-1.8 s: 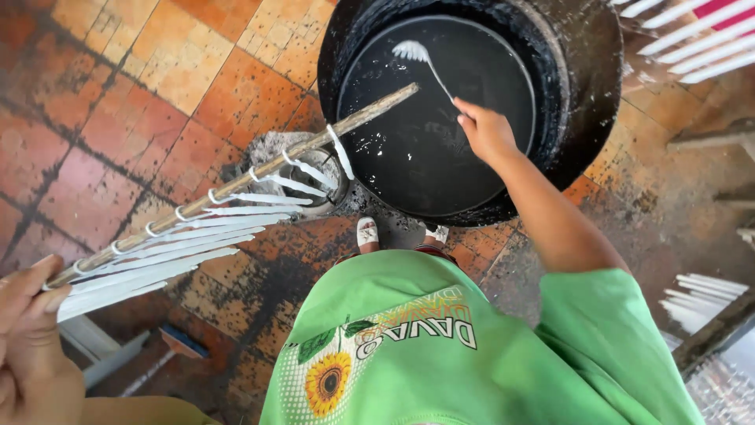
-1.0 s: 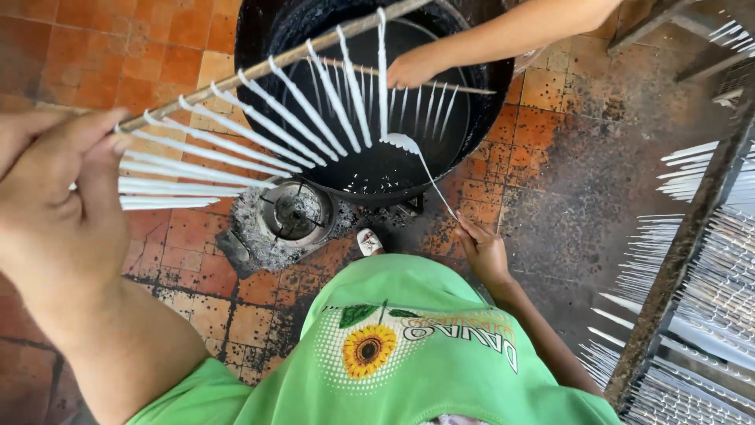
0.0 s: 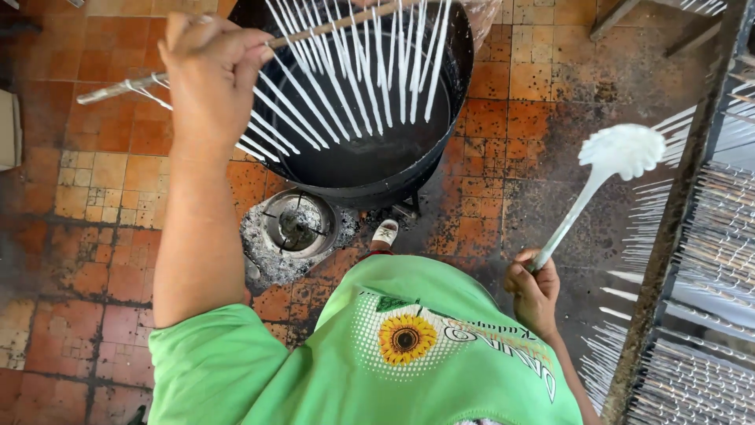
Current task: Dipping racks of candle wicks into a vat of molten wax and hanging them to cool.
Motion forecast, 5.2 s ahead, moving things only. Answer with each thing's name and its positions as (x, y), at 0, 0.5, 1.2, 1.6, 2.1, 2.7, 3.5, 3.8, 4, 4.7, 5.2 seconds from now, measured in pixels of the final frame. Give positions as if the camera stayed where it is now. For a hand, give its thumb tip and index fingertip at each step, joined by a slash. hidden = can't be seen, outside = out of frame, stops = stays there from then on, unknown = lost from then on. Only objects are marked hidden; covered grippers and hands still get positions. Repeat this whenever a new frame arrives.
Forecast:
wooden rod with hanging white candles: (324, 71) (329, 81) (355, 110) (364, 107) (357, 109) (316, 74) (258, 79) (257, 74) (259, 69) (277, 61) (281, 70)
wax-coated pronged ladle: (586, 192) (531, 169) (483, 163) (481, 158) (504, 148) outside outside outside outside outside outside
left hand: (269, 44)/(266, 33) (308, 71)/(305, 64) (342, 102)/(341, 100) (350, 102)/(349, 101) (344, 108)/(344, 107) (301, 61)/(298, 60) (228, 42)/(225, 36) (228, 42)/(224, 30) (230, 35)/(226, 24) outside (205, 37)/(196, 40)
right hand: (516, 266)/(519, 263) (468, 236)/(472, 238) (429, 210)/(433, 213) (424, 197)/(429, 201) (442, 200)/(457, 186) (439, 104)/(437, 84) (336, 21)/(332, 2) (346, 16)/outside (351, 7)/outside outside (383, 0)/outside

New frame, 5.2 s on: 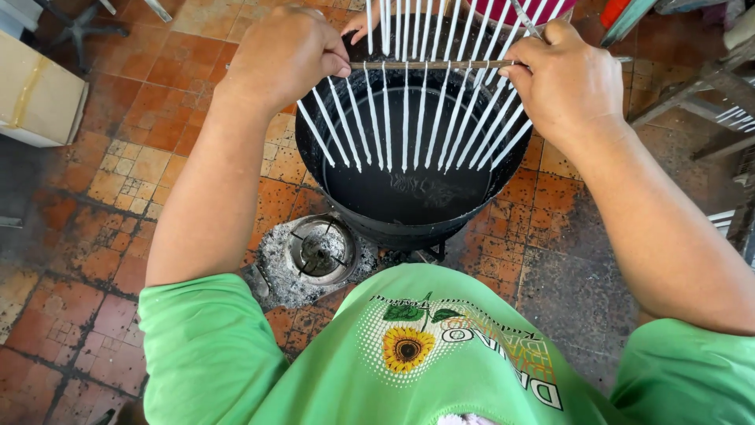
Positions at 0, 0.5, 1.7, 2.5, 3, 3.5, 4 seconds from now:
wooden rod with hanging white candles: (401, 106) (413, 127) (418, 178) (416, 172) (422, 141) (422, 117) (441, 121)
wax-coated pronged ladle: (521, 14) (488, 67) (542, 199) (529, 195) (552, 190) (583, 200) (603, 221)
left hand: (350, 68)/(341, 69) (387, 110)/(379, 108) (398, 168)/(397, 171) (399, 162)/(397, 160) (397, 135)/(396, 133) (394, 96)/(383, 93) (397, 88)/(386, 93)
right hand: (504, 68)/(514, 52) (476, 113)/(484, 92) (496, 243)/(511, 225) (484, 239)/(499, 219) (501, 253)/(516, 231) (516, 280)/(536, 256) (536, 307)/(558, 284)

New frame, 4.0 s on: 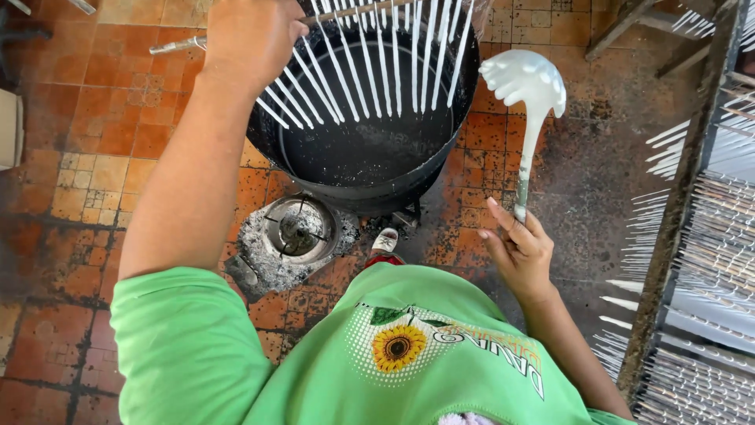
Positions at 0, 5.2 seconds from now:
wax-coated pronged ladle: (531, 132) (425, 88)
right hand: (481, 231)/(497, 204) (445, 86)/(455, 91)

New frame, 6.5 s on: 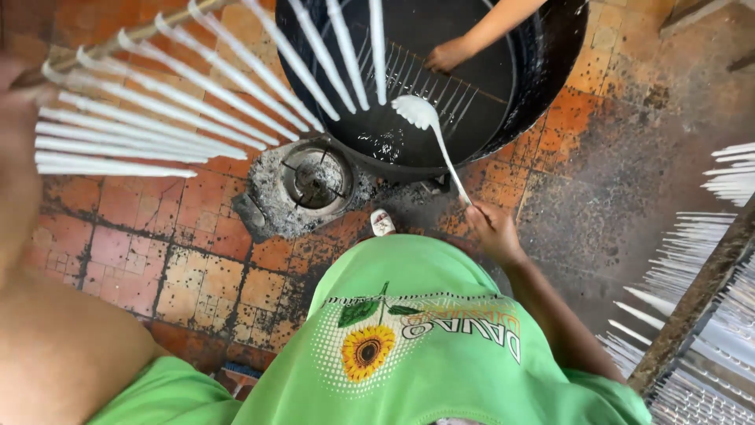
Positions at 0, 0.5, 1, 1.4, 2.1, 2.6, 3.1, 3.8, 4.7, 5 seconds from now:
wooden rod with hanging white candles: (201, 83) (382, 40) (462, 26) (440, 54) (418, 83) (419, 78) (425, 63) (437, 7) outside outside
wax-coated pronged ladle: (441, 144) (600, 222) (680, 221) (644, 182) (590, 162) (577, 158) (625, 141) outside hidden hidden
left hand: (27, 78)/(58, 90) outside outside (410, 34)/(401, 28) (399, 70)/(398, 69) (396, 70)/(395, 70) (398, 52)/(396, 51) outside outside outside
right hand: (471, 211)/(462, 199) (553, 298)/(552, 296) (578, 286)/(578, 290) (555, 247)/(561, 253) (529, 216)/(534, 224) (515, 201)/(521, 211) (537, 206)/(555, 196) (610, 6)/outside outside outside

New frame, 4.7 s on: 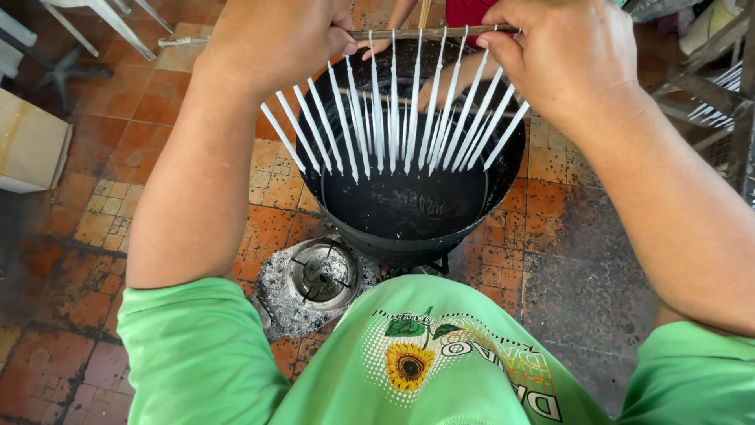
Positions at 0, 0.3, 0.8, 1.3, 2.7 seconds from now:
wooden rod with hanging white candles: (383, 94) (392, 87) (404, 112) (413, 130) (423, 180)
left hand: (343, 39)/(339, 37) (351, 43)/(356, 39) unknown

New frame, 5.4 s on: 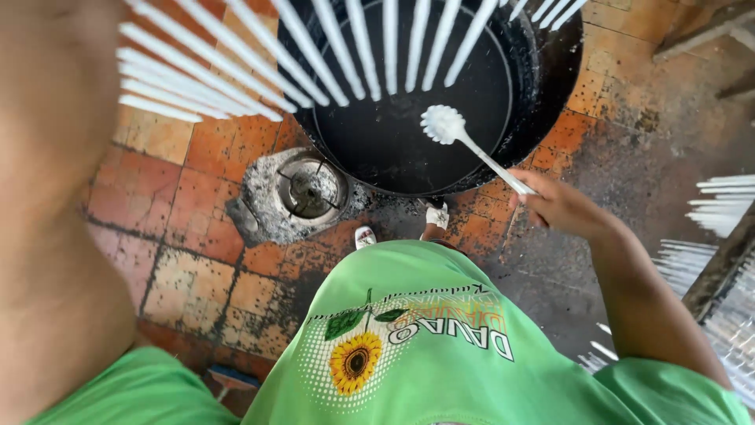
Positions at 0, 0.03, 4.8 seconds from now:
wooden rod with hanging white candles: (289, 53) (271, 60) hidden
wax-coated pronged ladle: (474, 148) (468, 145) (425, 161)
right hand: (524, 197)/(510, 173) (521, 189)/(506, 166) (455, 225)/(455, 210)

